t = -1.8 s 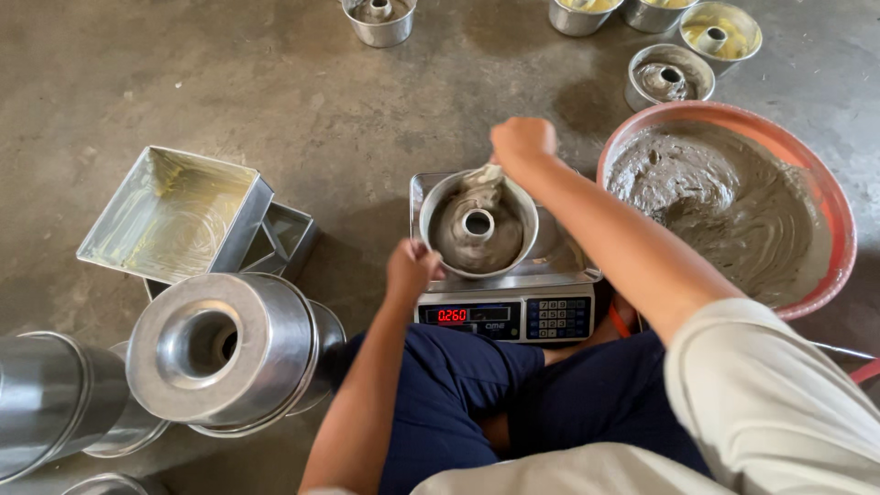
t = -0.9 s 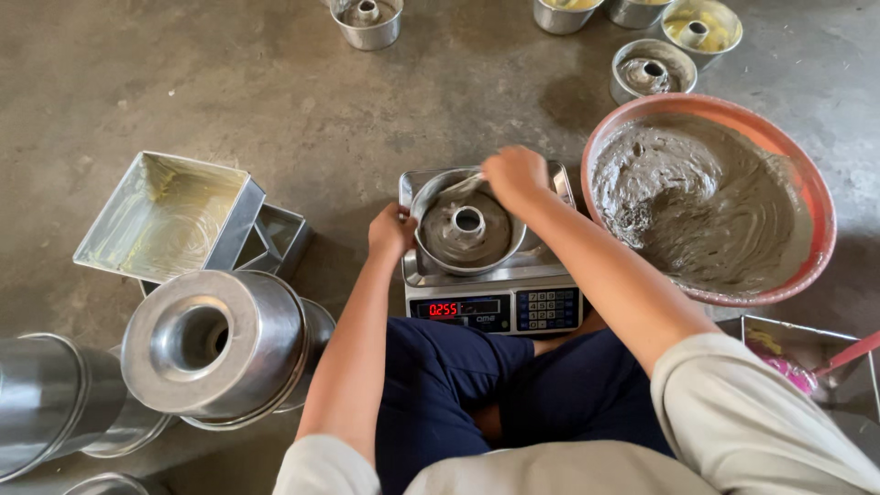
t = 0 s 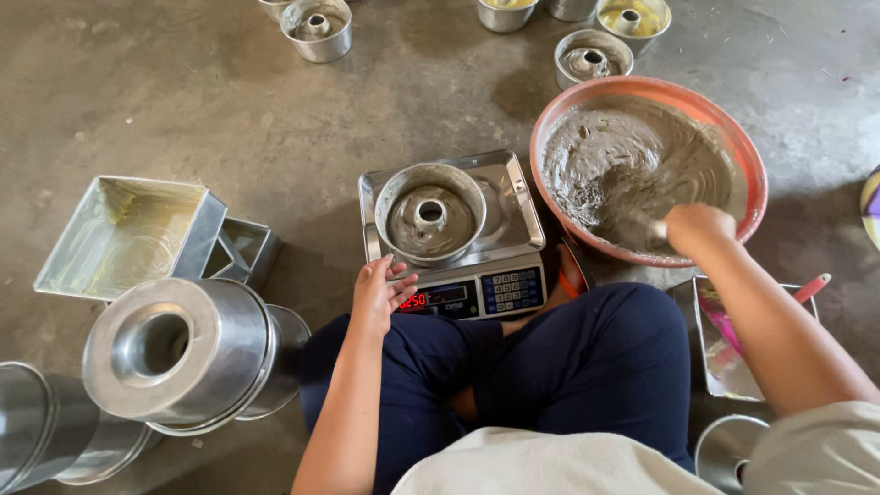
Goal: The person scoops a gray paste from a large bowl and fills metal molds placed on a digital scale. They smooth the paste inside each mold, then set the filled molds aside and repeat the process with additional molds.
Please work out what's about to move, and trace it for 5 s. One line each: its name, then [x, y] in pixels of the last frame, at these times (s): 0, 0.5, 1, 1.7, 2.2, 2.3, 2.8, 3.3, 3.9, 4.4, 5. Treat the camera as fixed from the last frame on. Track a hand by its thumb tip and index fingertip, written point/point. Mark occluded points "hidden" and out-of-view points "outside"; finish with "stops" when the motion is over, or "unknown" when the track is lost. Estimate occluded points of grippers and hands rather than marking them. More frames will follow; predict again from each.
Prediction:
paste-coated white spatula spoon: [646, 224] [631, 198] [589, 193] [440, 199] [663, 225] [660, 211] [580, 203] [504, 156] [589, 132] [622, 232] [505, 151]
left hand: [386, 257]/[389, 259] [378, 250]/[379, 253] [361, 257]/[364, 259] [362, 255]/[365, 256] [367, 252]/[371, 252] [368, 253]/[371, 252] [362, 253]/[365, 252] [373, 247]/[377, 248] [371, 249]/[374, 251] [379, 249]/[380, 249] [399, 233]/[393, 231]
right hand: [677, 231]/[680, 234] [676, 214]/[659, 214] [608, 208]/[609, 207] [470, 224]/[469, 213] [686, 231]/[693, 236] [687, 230]/[684, 231] [611, 206]/[593, 200] [532, 209]/[523, 196] [619, 176]/[605, 172] [653, 224]/[655, 226] [534, 186]/[520, 186]

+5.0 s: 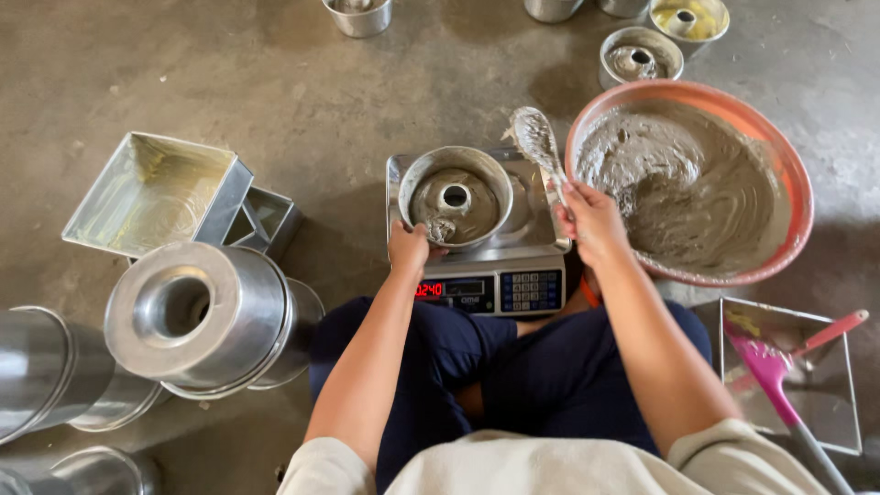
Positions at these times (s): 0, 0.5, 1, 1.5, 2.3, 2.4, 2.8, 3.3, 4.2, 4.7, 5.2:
paste-coated white spatula spoon: [542, 151] [587, 138] [591, 135] [565, 171] [583, 189] [579, 190] [570, 192] [572, 193] [575, 191] [573, 184] [600, 173]
small round metal tube mold with gray paste: [455, 197] [347, 158] outside outside outside outside hidden hidden hidden hidden hidden
left hand: [423, 225]/[417, 221] [338, 178]/[329, 180] [496, 104]/[493, 77] [400, 228]/[386, 209] [385, 242]/[369, 227] [389, 244]/[373, 228] [411, 246]/[393, 229] [397, 245]/[339, 224] [355, 171]/[290, 136] [384, 227]/[347, 185] [387, 236]/[356, 193]
right hand: [568, 190]/[553, 188] [592, 174]/[582, 170] [600, 172]/[587, 175] [578, 208]/[575, 202] [588, 228]/[578, 227] [584, 229]/[575, 228] [578, 232]/[571, 230] [582, 230]/[575, 228] [582, 230]/[574, 228] [583, 225]/[575, 223] [606, 210]/[600, 213]

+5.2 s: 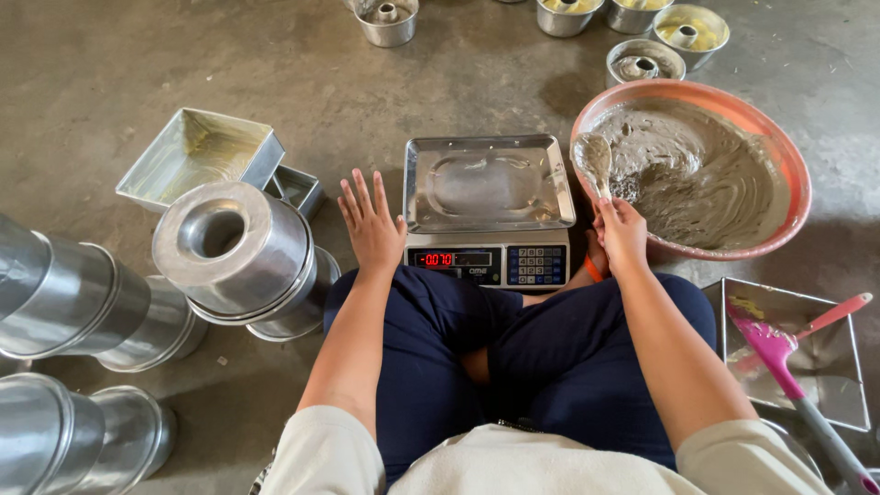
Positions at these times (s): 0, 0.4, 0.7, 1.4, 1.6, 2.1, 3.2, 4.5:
paste-coated white spatula spoon: [597, 166] [570, 150] [437, 133] [294, 121] [285, 126] [339, 126] [718, 173] [651, 216]
greased round metal tube mold: [225, 243] [225, 243] [225, 243] [225, 243] [236, 237] [189, 229] [569, 241] [507, 178]
left hand: [399, 217]/[373, 174] [401, 221]/[383, 189] [226, 254]/[173, 236] [143, 272]/[144, 261] [168, 254]/[179, 243] [155, 259]/[108, 242] [500, 239]/[521, 233] [466, 206]/[469, 208]
right hand: [603, 200]/[597, 204] [570, 193]/[577, 188] [456, 177]/[459, 187] [306, 166]/[298, 174] [293, 173]/[294, 190] [321, 179]/[295, 173] [661, 205]/[636, 207] [690, 211]/[667, 210]

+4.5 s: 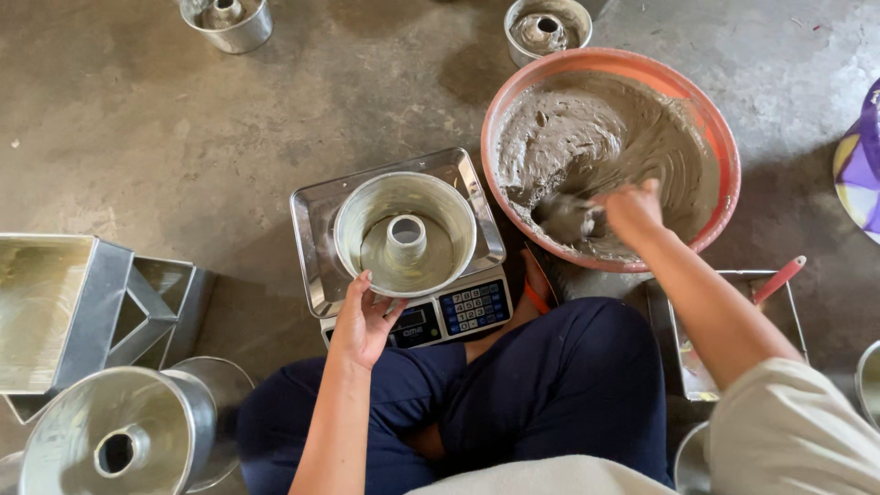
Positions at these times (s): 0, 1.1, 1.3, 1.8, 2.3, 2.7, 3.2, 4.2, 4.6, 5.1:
paste-coated white spatula spoon: [577, 213] [557, 108] [511, 163] [492, 182] [605, 229] [562, 224] [519, 130] [604, 229] [583, 234] [535, 123]
greased round metal tube mold: [406, 235] [501, 221] [509, 219] [513, 225] [436, 227] [422, 230] [472, 216] [446, 229] [419, 232] [440, 220]
left hand: [366, 278]/[372, 270] [453, 245]/[450, 240] [456, 240]/[452, 237] [456, 252]/[446, 240] [388, 267]/[402, 258] [382, 273]/[388, 268] [438, 252]/[440, 249] [422, 280]/[426, 273] [392, 280]/[401, 278] [435, 270]/[437, 264]
right hand: [616, 204]/[592, 204] [606, 145]/[606, 127] [572, 146]/[570, 143] [560, 164]/[540, 161] [634, 228]/[632, 230] [591, 235]/[591, 232] [582, 152]/[579, 145] [631, 222]/[630, 227] [615, 239]/[616, 235] [578, 162]/[583, 153]

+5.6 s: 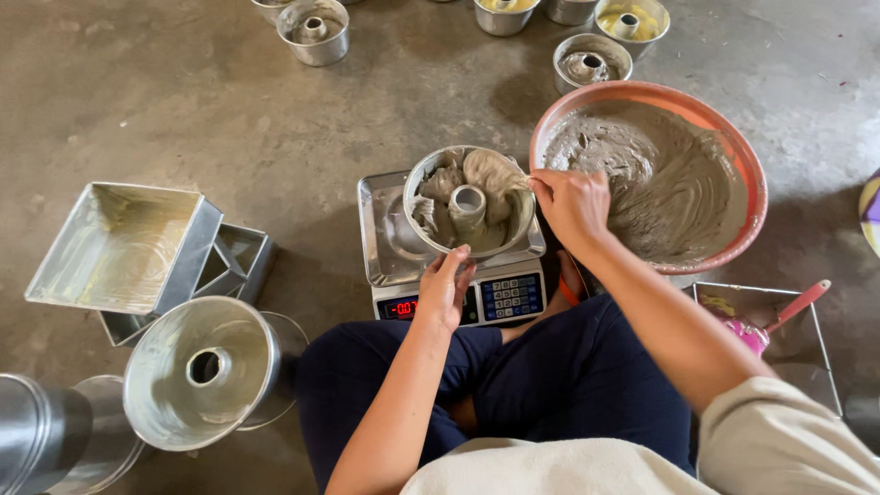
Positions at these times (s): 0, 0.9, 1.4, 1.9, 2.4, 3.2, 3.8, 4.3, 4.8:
paste-coated white spatula spoon: [500, 175] [705, 244] [675, 228] [677, 246] [677, 245] [570, 175] [554, 157] [573, 180] [467, 210]
left hand: [463, 253]/[461, 251] [403, 282]/[394, 273] [402, 272]/[394, 263] [397, 270]/[389, 262] [395, 271]/[387, 261] [401, 253]/[395, 242] [410, 263]/[405, 253] [406, 265]/[402, 256] [413, 253]/[411, 244]
right hand: [532, 182]/[535, 176] [715, 226]/[711, 212] [711, 248]/[706, 242] [718, 271]/[710, 263] [720, 269]/[711, 259] [609, 194]/[610, 182] [584, 179]/[583, 167] [597, 201]/[598, 193] [504, 210]/[496, 209]

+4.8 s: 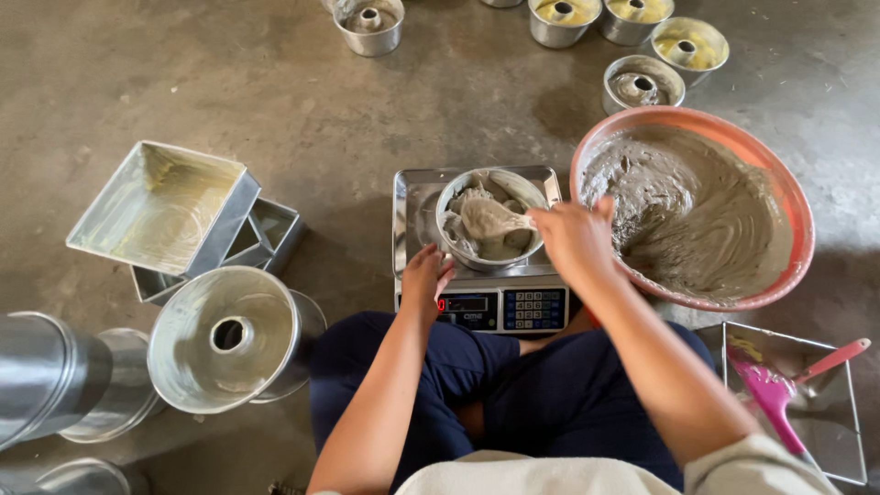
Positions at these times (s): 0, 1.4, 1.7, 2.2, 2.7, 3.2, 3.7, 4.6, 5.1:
paste-coated white spatula spoon: [498, 219] [452, 186] [472, 180] [469, 168] [467, 174] [464, 180] [469, 188] [583, 153] [503, 167]
greased round metal tube mold: [491, 219] [470, 210] [468, 219] [459, 211] [463, 213] [447, 214] [434, 210] [448, 16] outside
left hand: [435, 255]/[434, 245] [434, 227]/[432, 223] [439, 256]/[426, 244] [428, 240]/[419, 232] [433, 233]/[420, 227] [416, 235]/[404, 231] [399, 228]/[394, 231] [458, 86]/[436, 55] [352, 281]/[335, 255]
right hand: [536, 223]/[528, 221] [468, 176]/[463, 162] [479, 154]/[487, 147] [475, 157]/[488, 146] [482, 160]/[486, 158] [483, 170]/[484, 168] [508, 194]/[502, 186] [608, 191]/[608, 181] [526, 209]/[519, 211]

